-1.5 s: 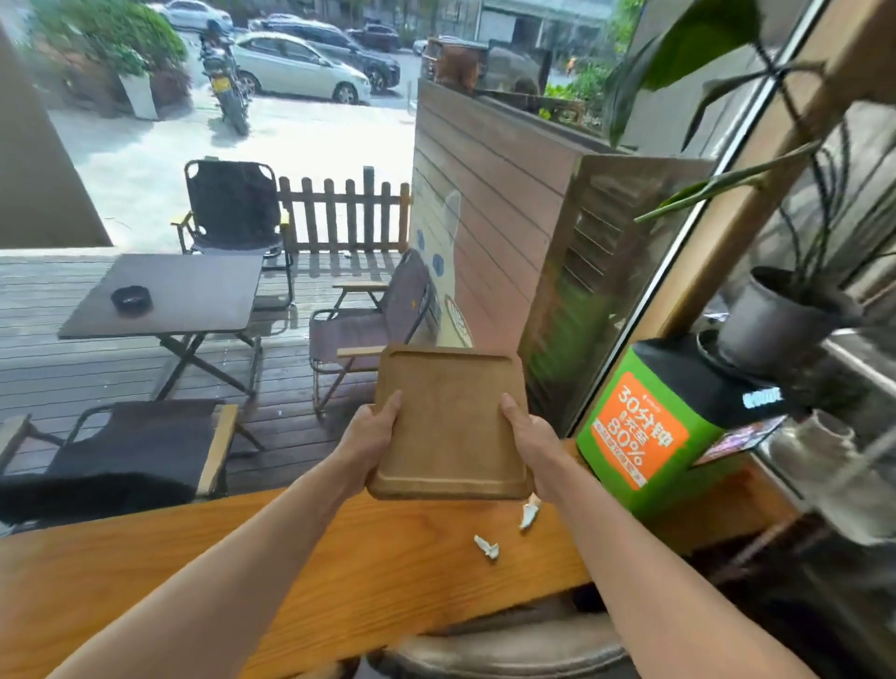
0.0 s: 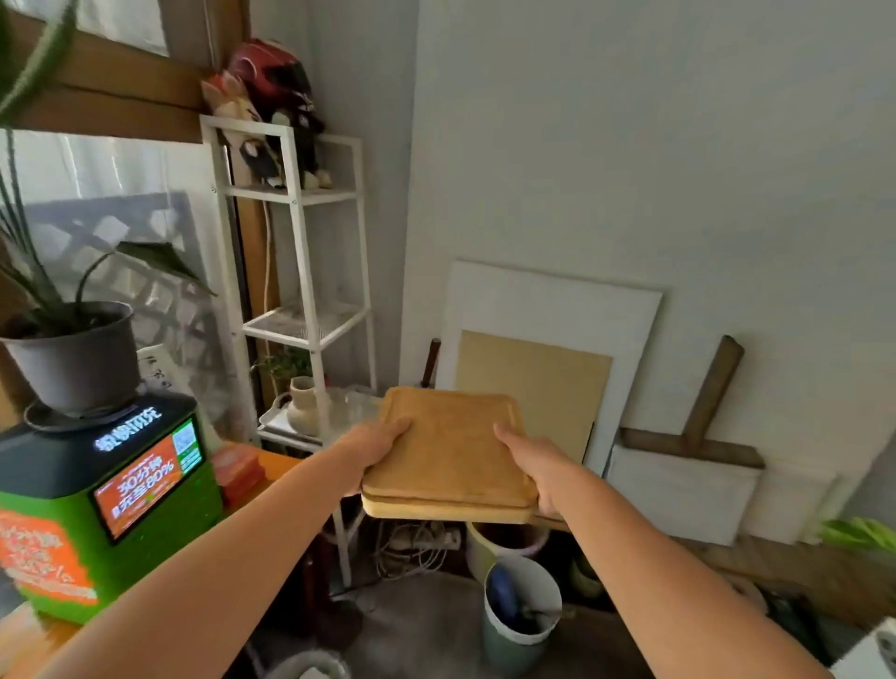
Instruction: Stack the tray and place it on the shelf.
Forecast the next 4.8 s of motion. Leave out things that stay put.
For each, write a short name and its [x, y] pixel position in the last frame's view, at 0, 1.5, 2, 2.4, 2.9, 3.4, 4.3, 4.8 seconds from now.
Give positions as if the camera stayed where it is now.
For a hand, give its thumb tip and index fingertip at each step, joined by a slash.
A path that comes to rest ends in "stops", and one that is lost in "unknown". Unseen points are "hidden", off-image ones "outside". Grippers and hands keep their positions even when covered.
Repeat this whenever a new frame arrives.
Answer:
stack of wooden trays: [449, 452] [346, 308] [327, 320] [309, 332] [302, 339] [300, 341] [309, 325] [309, 314]
left hand: [412, 413]/[391, 437] [341, 265]/[328, 287] [324, 282]/[318, 304] [300, 297]/[298, 318] [294, 315]/[301, 322] [291, 317]/[288, 328] [325, 318]/[316, 323] [334, 386]/[326, 389]
right hand: [493, 419]/[504, 450] [374, 263]/[379, 282] [353, 271]/[358, 289] [329, 279]/[334, 294] [321, 291]/[326, 307] [324, 295]/[323, 304] [350, 296]/[351, 299] [346, 375]/[349, 378]

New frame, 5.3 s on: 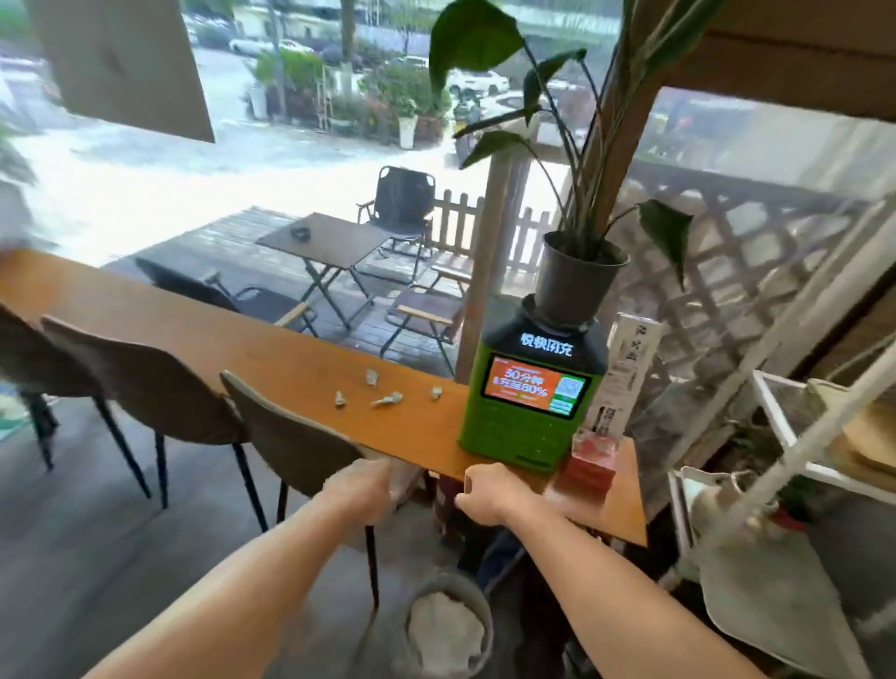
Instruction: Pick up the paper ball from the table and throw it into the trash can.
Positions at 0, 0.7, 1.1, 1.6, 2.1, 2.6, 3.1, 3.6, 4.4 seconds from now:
small white paper wad: [435, 392] [435, 392] [435, 392] [435, 392] [435, 392] [435, 392] [425, 391] [405, 406] [404, 406]
left hand: [394, 489]/[388, 482] [351, 375]/[343, 375] [333, 367]/[326, 370] [343, 376]/[344, 374] [344, 393]/[348, 395] [355, 376]/[358, 378] [375, 373]/[383, 367] [374, 384]/[375, 387] [375, 375]/[377, 381]
right hand: [454, 496]/[468, 499] [388, 391]/[399, 391] [380, 379]/[386, 381] [385, 386]/[392, 386] [383, 399]/[381, 399] [409, 384]/[401, 380] [427, 389]/[428, 382] [413, 402]/[409, 404] [408, 404]/[408, 402]

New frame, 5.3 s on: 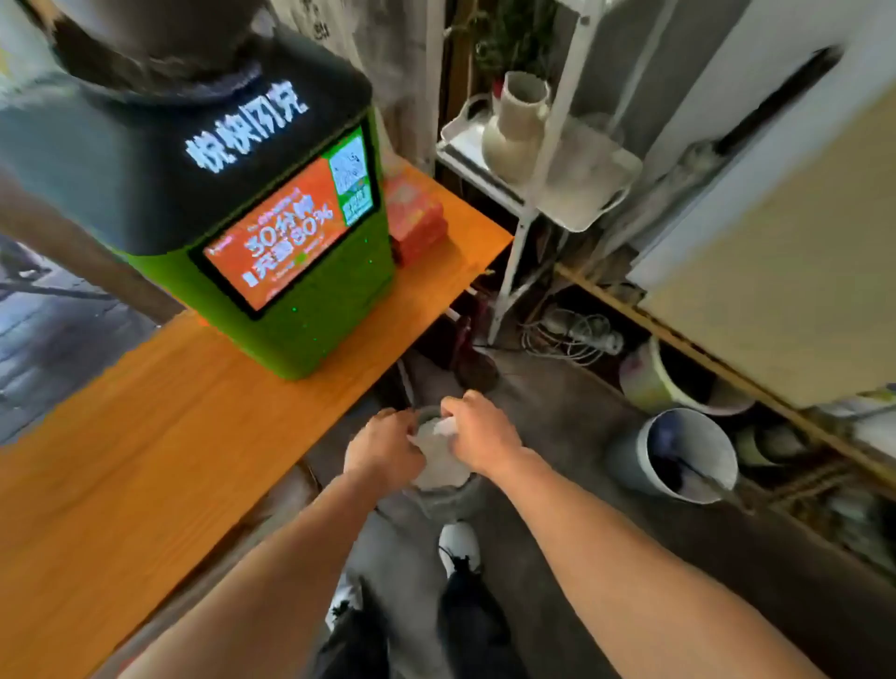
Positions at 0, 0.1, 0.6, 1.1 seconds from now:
small white paper wad: [445, 426] [451, 422] [441, 447] hidden
left hand: [410, 452]/[418, 441] [422, 445]/[429, 433] [429, 451]/[425, 433] [433, 450]/[430, 429]
right hand: [454, 433]/[441, 419] [458, 428]/[449, 415] [448, 451]/[440, 436] [451, 453]/[450, 435]

